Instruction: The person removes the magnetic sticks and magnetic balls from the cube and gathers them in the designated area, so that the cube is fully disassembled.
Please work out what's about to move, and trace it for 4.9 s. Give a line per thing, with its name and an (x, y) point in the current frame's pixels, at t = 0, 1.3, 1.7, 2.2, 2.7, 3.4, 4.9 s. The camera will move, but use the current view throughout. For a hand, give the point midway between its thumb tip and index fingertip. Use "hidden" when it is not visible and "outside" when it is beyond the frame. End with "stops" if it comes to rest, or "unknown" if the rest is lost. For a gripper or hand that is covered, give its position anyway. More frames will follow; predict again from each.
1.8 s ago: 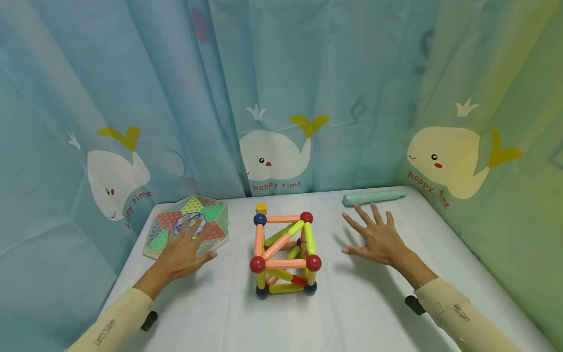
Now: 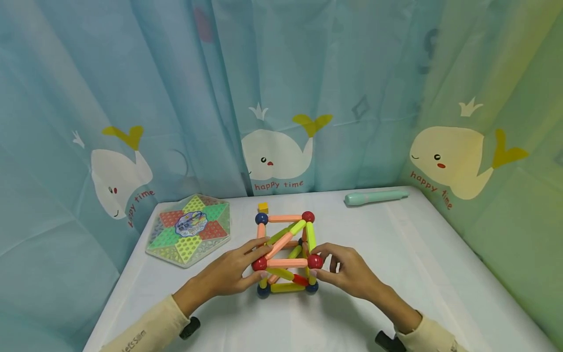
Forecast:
red magnetic ball: (315, 262) (315, 261) (316, 261) (316, 261) (316, 261) (316, 262) (327, 263)

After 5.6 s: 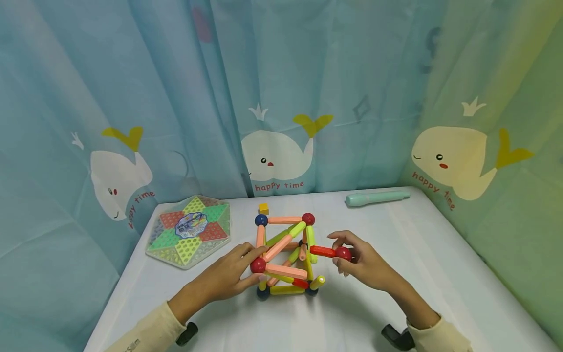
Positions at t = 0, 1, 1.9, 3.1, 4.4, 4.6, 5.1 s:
red magnetic ball: (344, 254) (386, 234) (387, 231) (350, 217) stops
short red magnetic stick: (323, 251) (374, 234) (375, 248) (375, 248) (378, 245) (375, 247) (373, 243)
right hand: (342, 251) (386, 238) (391, 234) (358, 219) (383, 249) stops

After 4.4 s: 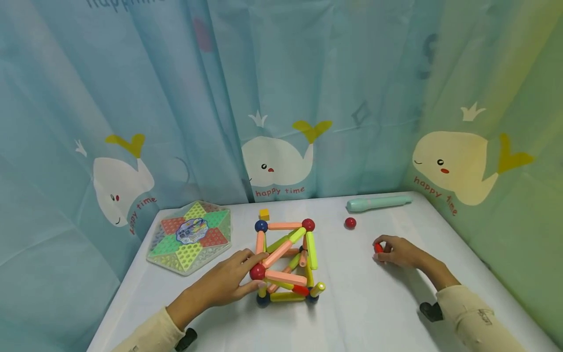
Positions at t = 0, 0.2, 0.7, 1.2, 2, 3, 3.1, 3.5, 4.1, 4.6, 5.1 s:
long yellow magnetic stick: (317, 289) (317, 289) (317, 289) (317, 289) (317, 289) (321, 284) (322, 284) (326, 281) (338, 286) (334, 298) (330, 299)
right hand: (385, 254) (383, 256) (382, 252) (380, 254) (353, 275) (325, 294) (326, 294) (332, 293) (348, 286) (341, 299) (338, 300)

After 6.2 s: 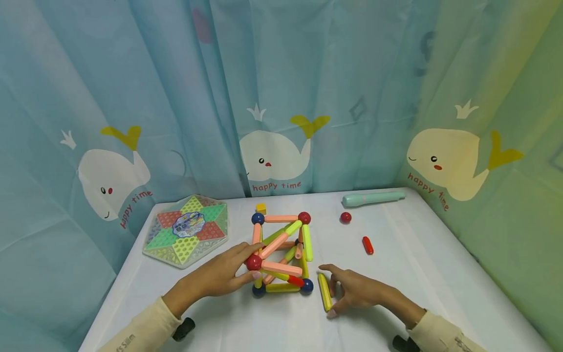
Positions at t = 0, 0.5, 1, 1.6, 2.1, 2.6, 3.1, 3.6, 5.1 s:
long pink magnetic stick: (281, 268) (281, 268) (277, 266) (274, 269) (279, 272) (287, 273) (344, 281) (339, 293) (331, 288)
right hand: (334, 289) (326, 270) (283, 268) (275, 272) (278, 274) (289, 275) (342, 272) (343, 283) (331, 289)

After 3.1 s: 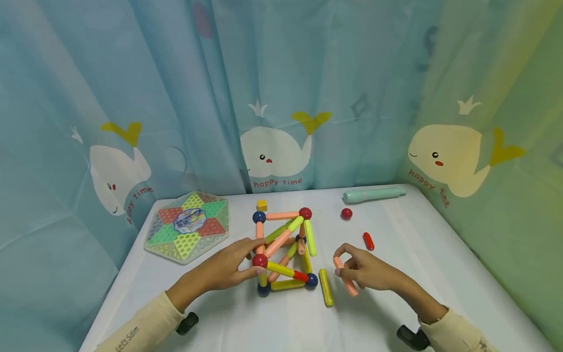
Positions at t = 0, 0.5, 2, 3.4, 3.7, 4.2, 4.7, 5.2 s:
long pink magnetic stick: (346, 277) (340, 289) (333, 284) stops
long lime green magnetic stick: (310, 238) (310, 238) (310, 238) (316, 240) (320, 242) (350, 274) (342, 283) (341, 282)
right hand: (344, 268) (344, 279) (333, 285) (319, 224) (321, 229) (349, 262) (345, 272) (347, 282)

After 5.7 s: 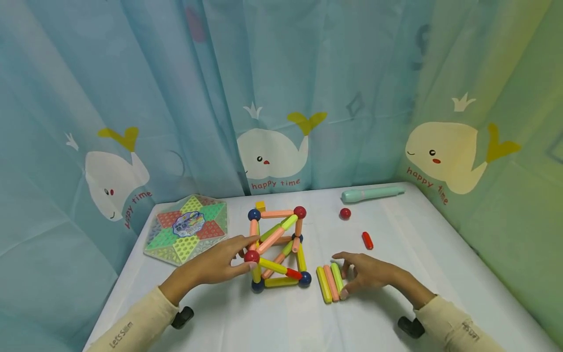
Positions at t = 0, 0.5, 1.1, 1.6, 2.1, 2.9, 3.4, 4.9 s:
long pink magnetic stick: (296, 245) (296, 245) (291, 247) (290, 246) (290, 245) (295, 244) (302, 236) (345, 281)
right hand: (346, 275) (318, 245) (307, 244) (306, 242) (302, 248) (305, 246) (309, 243) (354, 278)

